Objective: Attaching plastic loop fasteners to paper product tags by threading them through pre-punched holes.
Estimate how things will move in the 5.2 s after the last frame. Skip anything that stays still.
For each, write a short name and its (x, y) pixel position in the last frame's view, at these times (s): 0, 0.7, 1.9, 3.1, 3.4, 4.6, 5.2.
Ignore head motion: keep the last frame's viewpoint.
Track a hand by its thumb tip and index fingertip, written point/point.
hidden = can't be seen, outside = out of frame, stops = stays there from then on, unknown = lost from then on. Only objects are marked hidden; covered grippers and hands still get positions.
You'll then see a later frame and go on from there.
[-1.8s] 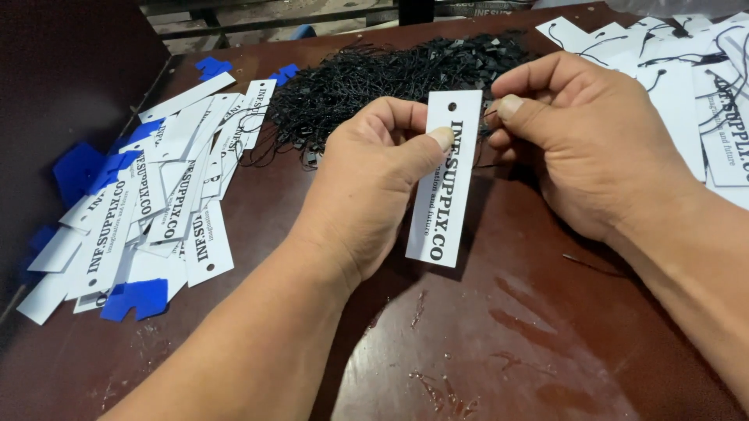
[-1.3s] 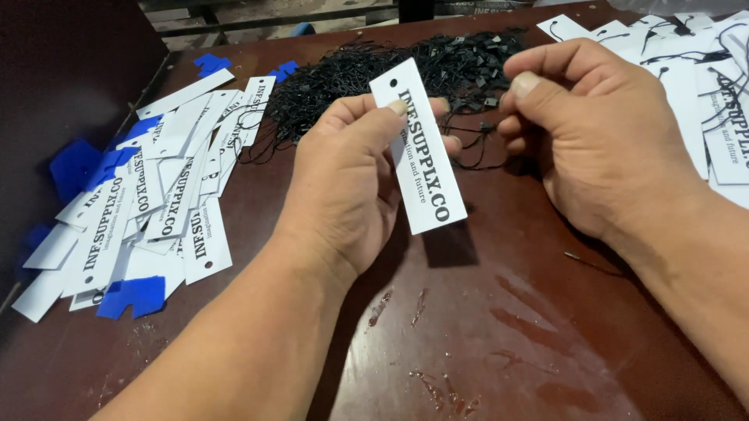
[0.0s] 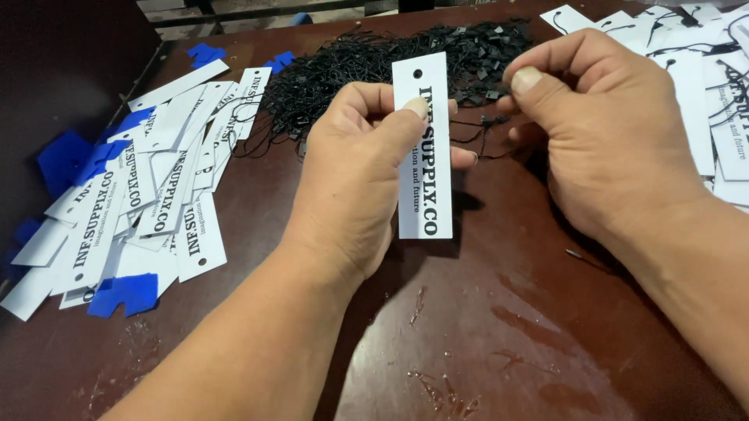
white paper tag: (423, 146) (424, 159) (466, 118) (464, 197) (474, 164) (520, 110) (562, 90)
black loop fastener: (503, 98) (471, 117) (488, 119) (466, 131) (468, 117) (511, 94) (567, 41)
left hand: (424, 105)/(409, 109) (425, 121)/(420, 105) (488, 123)/(496, 100) (453, 117)/(448, 142) (441, 112)/(440, 132) (439, 142)/(435, 176) (423, 123)/(421, 164)
right hand: (512, 73)/(511, 73) (485, 98)/(493, 104) (479, 122)/(490, 101) (460, 133)/(459, 106) (490, 110)/(482, 78) (532, 88)/(558, 37) (572, 63)/(598, 24)

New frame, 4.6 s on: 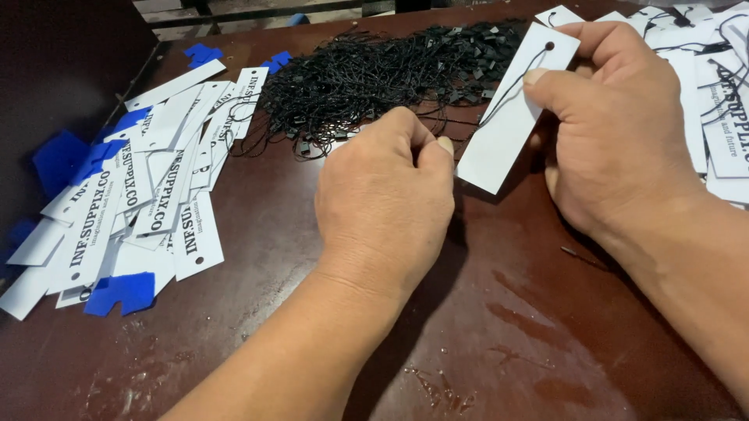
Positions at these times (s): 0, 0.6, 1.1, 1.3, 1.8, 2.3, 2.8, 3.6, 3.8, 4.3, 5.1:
white paper tag: (515, 109) (556, 90) (573, 70) (624, 45) outside outside stops
black loop fastener: (506, 94) (561, 42) (589, 23) (624, 14) outside hidden hidden hidden hidden hidden hidden
black loop fastener: hidden hidden hidden hidden hidden (475, 130) (475, 134) (470, 162) (474, 163) (460, 157) (467, 118)
left hand: (435, 141)/(431, 175) (419, 122)/(417, 163) (423, 127)/(421, 149) (421, 129)/(418, 140) (389, 135)/(399, 122) (479, 184)/(457, 165) (453, 161)/(424, 138) (454, 174)/(434, 174) (454, 175)/(432, 173) (444, 172)/(421, 170) (444, 139)/(443, 141)
right hand: (527, 87)/(552, 37) (566, 63)/(591, 24) (591, 29)/outside outside outside (518, 109)/(494, 104) (506, 110)/(509, 114) (487, 136)/(493, 136) (495, 116)/(503, 128) (481, 145)/(485, 144) (502, 105)/(492, 95)

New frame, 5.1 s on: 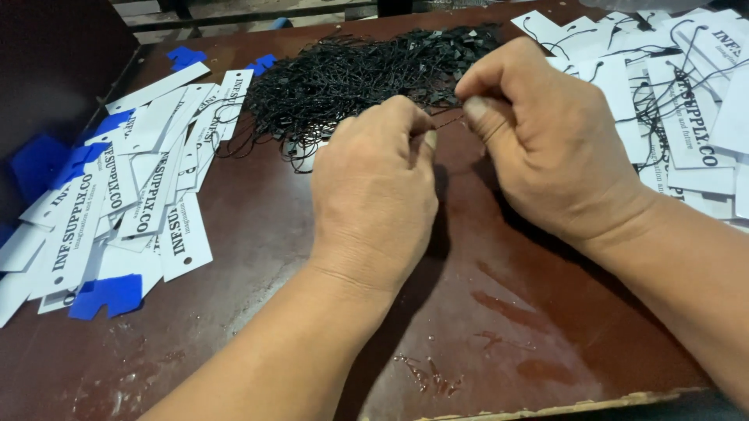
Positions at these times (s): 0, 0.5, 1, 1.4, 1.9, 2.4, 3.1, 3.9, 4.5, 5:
black loop fastener: (447, 115) (450, 93) (426, 131) (446, 142) (448, 121) (443, 145) (443, 126) (429, 141) (432, 139) (439, 134)
left hand: (426, 135)/(426, 137) (368, 120)/(384, 113) (406, 121)/(410, 87) (434, 134)/(438, 100) (423, 137)/(428, 139) (460, 150)/(459, 127) (417, 135)/(425, 139) (423, 142)/(426, 108) (421, 143)/(430, 114) (312, 138)/(319, 116)
right hand: (479, 102)/(470, 93) (534, 61)/(523, 54) (455, 145)/(438, 59) (443, 146)/(446, 145) (462, 104)/(468, 122) (446, 128)/(461, 154) (474, 110)/(471, 133) (435, 155)/(427, 141) (439, 153)/(444, 153) (457, 127)/(455, 142)

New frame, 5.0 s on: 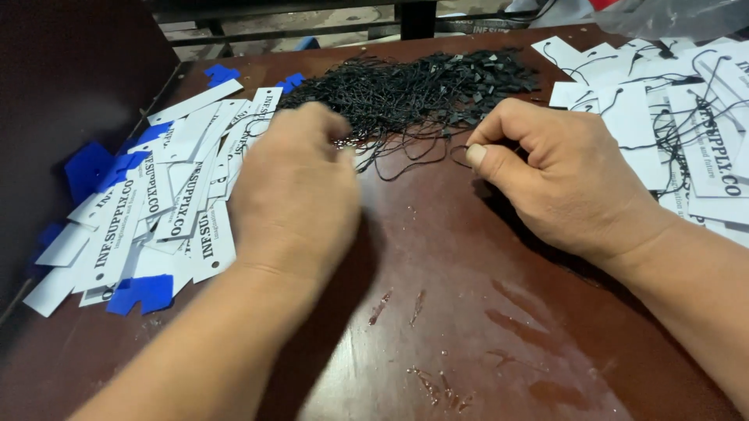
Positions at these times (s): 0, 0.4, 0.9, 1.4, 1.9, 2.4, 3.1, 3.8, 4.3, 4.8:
white paper tag: (188, 132) (188, 132) (206, 128) (157, 80) (426, 145) (476, 135) (495, 154) (489, 178) (496, 194) (494, 193)
black loop fastener: (459, 154) (459, 159) (465, 154) (453, 150) (489, 132) hidden hidden hidden hidden (490, 122)
left hand: (337, 154)/(344, 134) (208, 174)/(156, 201) (208, 144)/(162, 156) (104, 168)/(139, 138) (363, 175)/(400, 158) (459, 127)/(449, 92) (492, 85)/(504, 99) (492, 123)/(502, 128) (474, 125)/(465, 137) (453, 127)/(454, 139)
right hand: (477, 148)/(474, 162) (477, 153)/(474, 165) (479, 153)/(476, 167) (478, 152)/(477, 164) (497, 127)/(494, 138) (510, 115)/(513, 132) (510, 116)/(514, 129) (498, 124)/(505, 141) (513, 116)/(510, 165) (497, 154)/(475, 156)

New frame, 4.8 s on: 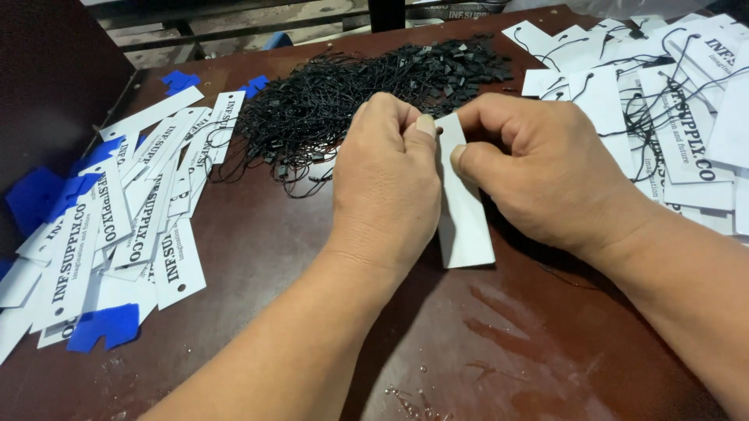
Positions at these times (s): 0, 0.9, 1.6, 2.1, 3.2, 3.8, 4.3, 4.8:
white paper tag: (462, 196) (470, 192) (492, 143) (513, 124) (660, 150) stops
black loop fastener: (440, 131) (451, 128) (466, 80) (503, 59) (643, 109) stops
black loop fastener: hidden hidden hidden hidden hidden (460, 121) (464, 110) (441, 109)
left hand: (417, 127)/(420, 139) (441, 126)/(440, 117) (325, 99)/(327, 123) (254, 158)/(255, 180) (353, 178)/(341, 164) (369, 153)/(373, 120) (387, 150)/(395, 153) (419, 145)/(384, 55)
right hand: (465, 153)/(443, 156) (463, 132)/(470, 149) (510, 83)/(511, 102) (549, 62)/(554, 85) (511, 103)/(490, 92) (476, 108)/(482, 124) (506, 69)/(515, 65) (462, 98)/(442, 90)

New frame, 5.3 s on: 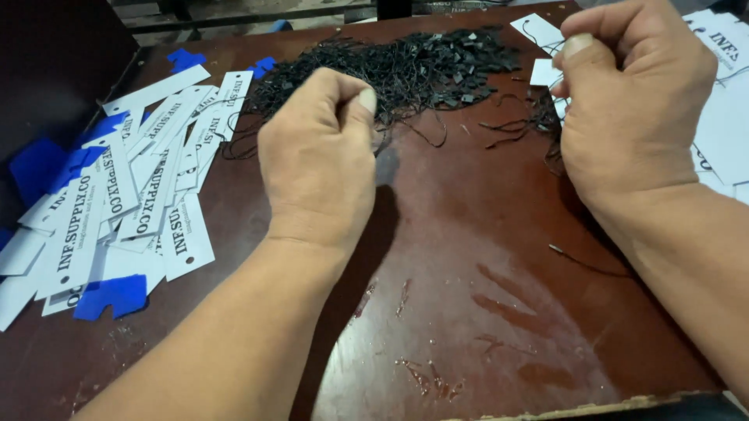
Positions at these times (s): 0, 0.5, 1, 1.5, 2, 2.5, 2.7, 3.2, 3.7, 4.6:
white paper tag: (77, 232) (77, 232) (77, 232) (77, 232) (77, 232) (78, 234) (78, 234) (79, 236) (57, 249) (386, 95)
black loop fastener: (544, 61) (567, 52) (425, 133) (423, 131) (415, 142) (423, 134) (423, 135) (422, 133) (420, 126) (444, 131)
left hand: (362, 98)/(372, 113) (346, 105)/(360, 93) (406, 113)/(397, 124) (420, 120)/(420, 126) (408, 126)/(414, 108) (206, 107)/(188, 103) (106, 167)/(62, 175) (124, 199)/(72, 189) (126, 202)/(72, 204) (357, 117)/(344, 105)
right hand: (578, 44)/(568, 31) (610, 34)/(596, 22) (486, 90)/(478, 55) (428, 141)/(420, 158) (420, 156)/(418, 152) (439, 127)/(446, 148) (440, 127)/(445, 144) (443, 129)/(448, 150) (441, 130)/(445, 153) (468, 82)/(471, 105)

